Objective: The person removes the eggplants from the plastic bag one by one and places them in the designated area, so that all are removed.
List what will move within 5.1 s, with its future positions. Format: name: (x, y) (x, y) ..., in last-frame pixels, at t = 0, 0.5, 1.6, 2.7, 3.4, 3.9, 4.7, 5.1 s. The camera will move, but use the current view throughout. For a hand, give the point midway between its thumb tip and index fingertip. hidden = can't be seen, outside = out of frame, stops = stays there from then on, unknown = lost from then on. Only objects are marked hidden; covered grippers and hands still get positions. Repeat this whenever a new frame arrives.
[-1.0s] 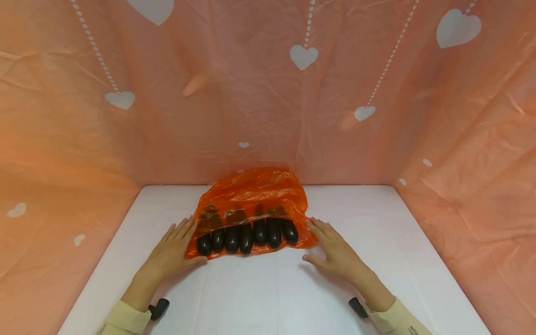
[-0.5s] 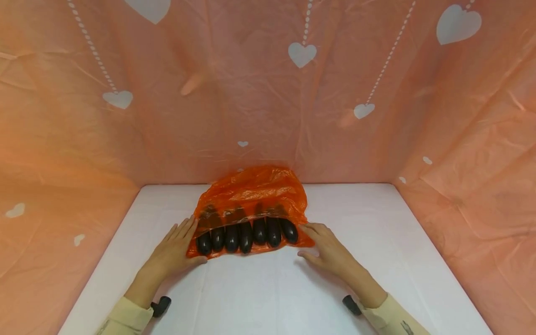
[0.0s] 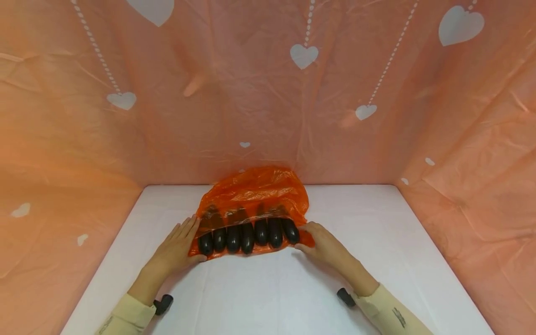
dark purple eggplant: (290, 229) (290, 227) (289, 227) (291, 229) (296, 236) (299, 238) (312, 225) (318, 220)
right hand: (293, 239) (289, 236) (286, 236) (295, 238) (301, 247) (306, 251) (319, 240) (323, 234)

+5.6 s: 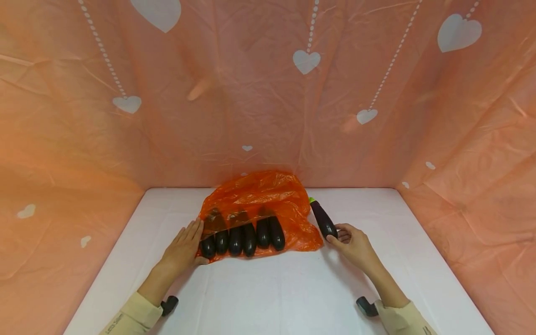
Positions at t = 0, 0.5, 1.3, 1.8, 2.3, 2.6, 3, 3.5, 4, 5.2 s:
right hand: (327, 234) (327, 235) (326, 236) (325, 236) (328, 235) (324, 234) (313, 237) (301, 242) (288, 244) (277, 241)

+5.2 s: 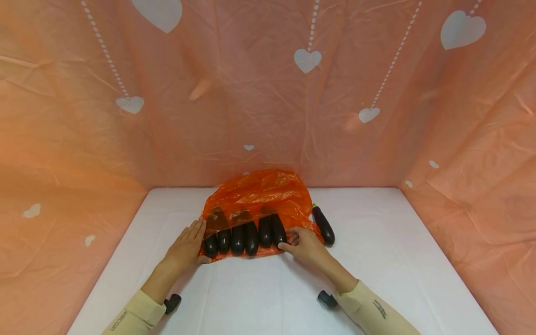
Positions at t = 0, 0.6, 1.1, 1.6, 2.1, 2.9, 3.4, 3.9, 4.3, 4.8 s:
dark purple eggplant: (279, 230) (279, 230) (279, 229) (282, 232) (285, 234) (290, 238) (297, 242) (309, 233) (319, 226) (328, 220)
right hand: (279, 241) (278, 240) (279, 241) (284, 244) (288, 245) (295, 250) (304, 255) (316, 248) (325, 241) (333, 234)

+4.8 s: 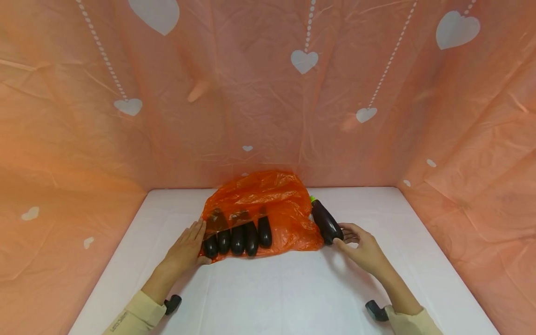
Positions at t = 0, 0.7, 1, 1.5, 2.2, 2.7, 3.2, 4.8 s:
right hand: (332, 234) (337, 232) (338, 233) (338, 234) (337, 235) (336, 235) (338, 231) (290, 240)

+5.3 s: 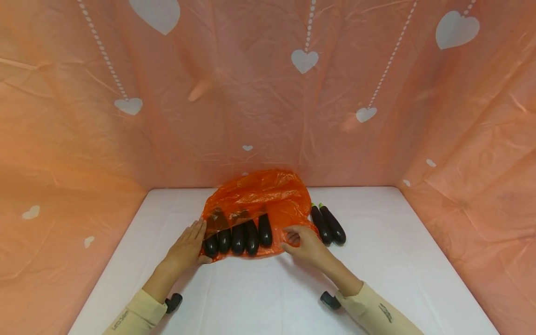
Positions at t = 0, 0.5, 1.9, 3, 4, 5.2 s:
dark purple eggplant: (265, 230) (265, 230) (265, 229) (274, 231) (286, 239) (314, 224)
right hand: (278, 240) (267, 239) (262, 240) (276, 239) (291, 251) (320, 238)

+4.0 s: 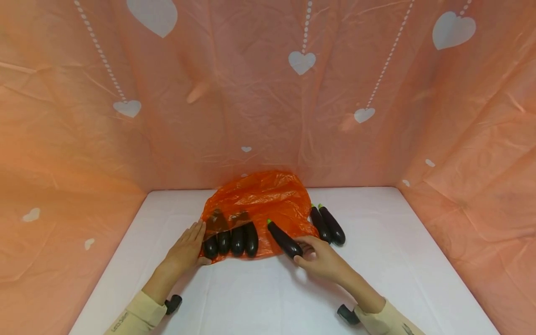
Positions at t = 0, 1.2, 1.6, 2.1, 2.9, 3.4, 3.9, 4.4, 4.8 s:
dark purple eggplant: (285, 240) (313, 225) (324, 220) (337, 217) (347, 221) stops
right hand: (290, 251) (319, 239) (329, 234) (341, 230) (350, 233) (349, 235) (349, 236) (352, 234) (349, 231)

